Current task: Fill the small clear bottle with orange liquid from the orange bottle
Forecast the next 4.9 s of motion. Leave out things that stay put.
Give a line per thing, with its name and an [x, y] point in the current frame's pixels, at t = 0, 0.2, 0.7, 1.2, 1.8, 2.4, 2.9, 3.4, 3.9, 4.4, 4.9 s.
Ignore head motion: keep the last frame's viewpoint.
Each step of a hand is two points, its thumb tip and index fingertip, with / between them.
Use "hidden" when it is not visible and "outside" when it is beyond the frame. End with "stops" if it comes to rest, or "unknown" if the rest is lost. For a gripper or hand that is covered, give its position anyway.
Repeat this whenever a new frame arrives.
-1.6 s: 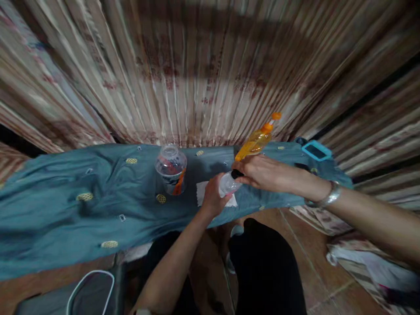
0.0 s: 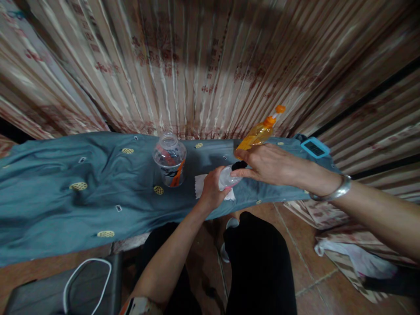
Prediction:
right hand: [230, 174]/[239, 162] [235, 173]/[242, 169] [244, 171]/[235, 168] [235, 174]/[240, 169] [236, 173]/[237, 170] [233, 173]/[240, 170] [242, 173]/[232, 172] [240, 173]/[235, 174] [236, 174]/[241, 172] [239, 176]/[229, 161] [237, 173]/[236, 166]

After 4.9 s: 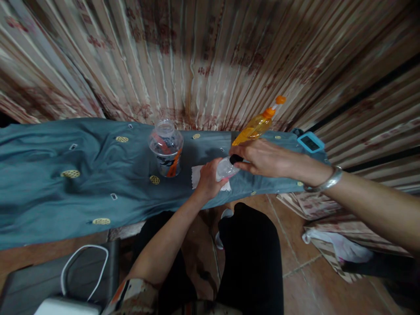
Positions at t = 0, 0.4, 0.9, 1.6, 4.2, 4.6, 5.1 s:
black pump cap: [236, 159] [234, 158] [236, 159] [234, 160] [226, 152] [231, 153] [230, 156]
white tissue: [203, 178] [203, 178] [203, 178] [203, 178] [225, 164] [233, 164] [232, 166]
left hand: [227, 179]/[224, 161] [227, 179]/[223, 161] [227, 179]/[223, 161] [228, 179]/[223, 161] [213, 172]/[212, 155] [222, 177]/[217, 157] [222, 177]/[218, 159]
right hand: [234, 163]/[233, 157] [231, 161]/[239, 158] [232, 166]/[230, 156] [232, 164]/[236, 160] [208, 184]/[230, 165] [229, 174]/[240, 157] [227, 178]/[239, 160]

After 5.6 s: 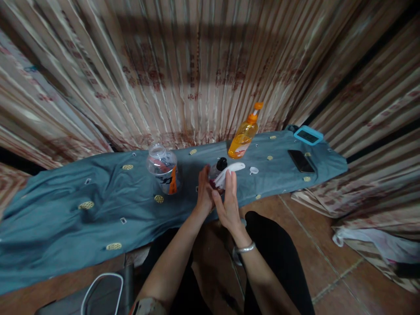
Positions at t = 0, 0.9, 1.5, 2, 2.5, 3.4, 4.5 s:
small clear bottle with pink label: [217, 178] [219, 178] [214, 178] [212, 177] [219, 179] [212, 176] [204, 174]
black pump cap: [222, 164] [220, 167] [215, 162] [212, 160] [221, 167] [213, 161] [205, 159]
white tissue: [227, 173] [225, 166] [223, 182] [222, 196] [218, 159] [222, 200] [220, 188]
left hand: [224, 185]/[212, 168] [230, 186]/[206, 163] [224, 183]/[211, 166] [222, 182]/[208, 167] [227, 188]/[211, 163] [221, 184]/[208, 164] [214, 177]/[199, 161]
right hand: [214, 192]/[228, 172] [237, 169]/[221, 166] [226, 175]/[213, 177] [226, 187]/[220, 190] [233, 165]/[221, 163] [222, 178]/[210, 181] [216, 191]/[222, 173]

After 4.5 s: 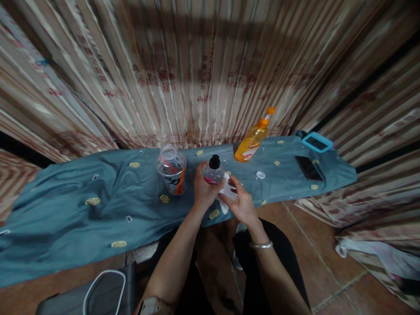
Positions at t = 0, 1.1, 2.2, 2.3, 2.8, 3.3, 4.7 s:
small clear bottle with pink label: [213, 177] [244, 168] [256, 160] stops
black pump cap: [215, 162] [252, 150] [268, 143] stops
large clear plastic bottle: [173, 171] [173, 171] [173, 171] [173, 171] [173, 171] [180, 165] [198, 180]
white bottle cap: [261, 175] hidden hidden [261, 174] [259, 186] [216, 170] [228, 173]
left hand: [222, 181]/[207, 163] [251, 180]/[235, 161] [254, 175]/[245, 159] [245, 179]/[237, 162] [196, 175]/[145, 159] [194, 172]/[167, 157] [218, 184]/[207, 167]
right hand: [223, 194]/[230, 176] [240, 173]/[245, 163] [254, 174]/[260, 161] [254, 178]/[260, 169] [254, 189]/[258, 184] [212, 178]/[215, 165] [226, 173]/[234, 177]

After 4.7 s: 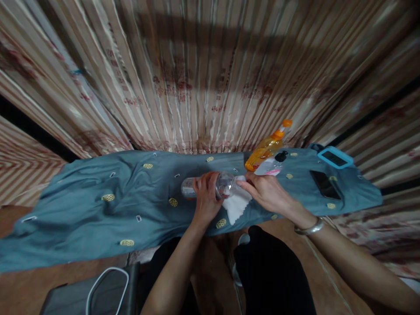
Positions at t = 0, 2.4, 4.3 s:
white tissue: [236, 204] [234, 181] [234, 201]
large clear plastic bottle: [209, 186] [222, 180] [207, 186]
white bottle cap: [240, 182] hidden [195, 159]
left hand: [228, 192]/[219, 174] [220, 194]/[209, 177] [216, 191]/[199, 171]
right hand: [238, 182]/[245, 186] [241, 171]/[230, 165] [224, 187]/[214, 187]

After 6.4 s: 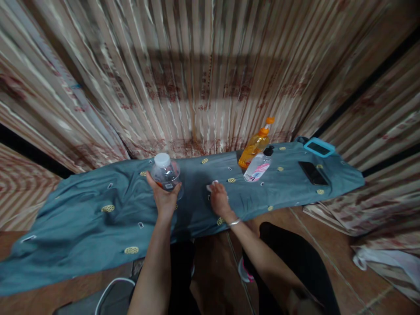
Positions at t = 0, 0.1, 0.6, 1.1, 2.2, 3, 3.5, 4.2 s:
white tissue: [212, 186] [191, 197] [223, 179] [216, 197] [217, 205] [248, 187] [219, 205] hidden
left hand: [181, 182]/[147, 171] [181, 182]/[147, 171] [178, 184]/[141, 175] [173, 186]/[132, 178] [218, 196]/[229, 202] [217, 193]/[206, 179] [216, 191]/[207, 179] [224, 194]/[219, 185]
right hand: [215, 195]/[208, 188] [198, 206]/[189, 200] [226, 184]/[220, 177] [223, 204]/[213, 197] [218, 209]/[212, 199] [246, 190]/[243, 185] [225, 217]/[214, 208] [210, 215]/[204, 205]

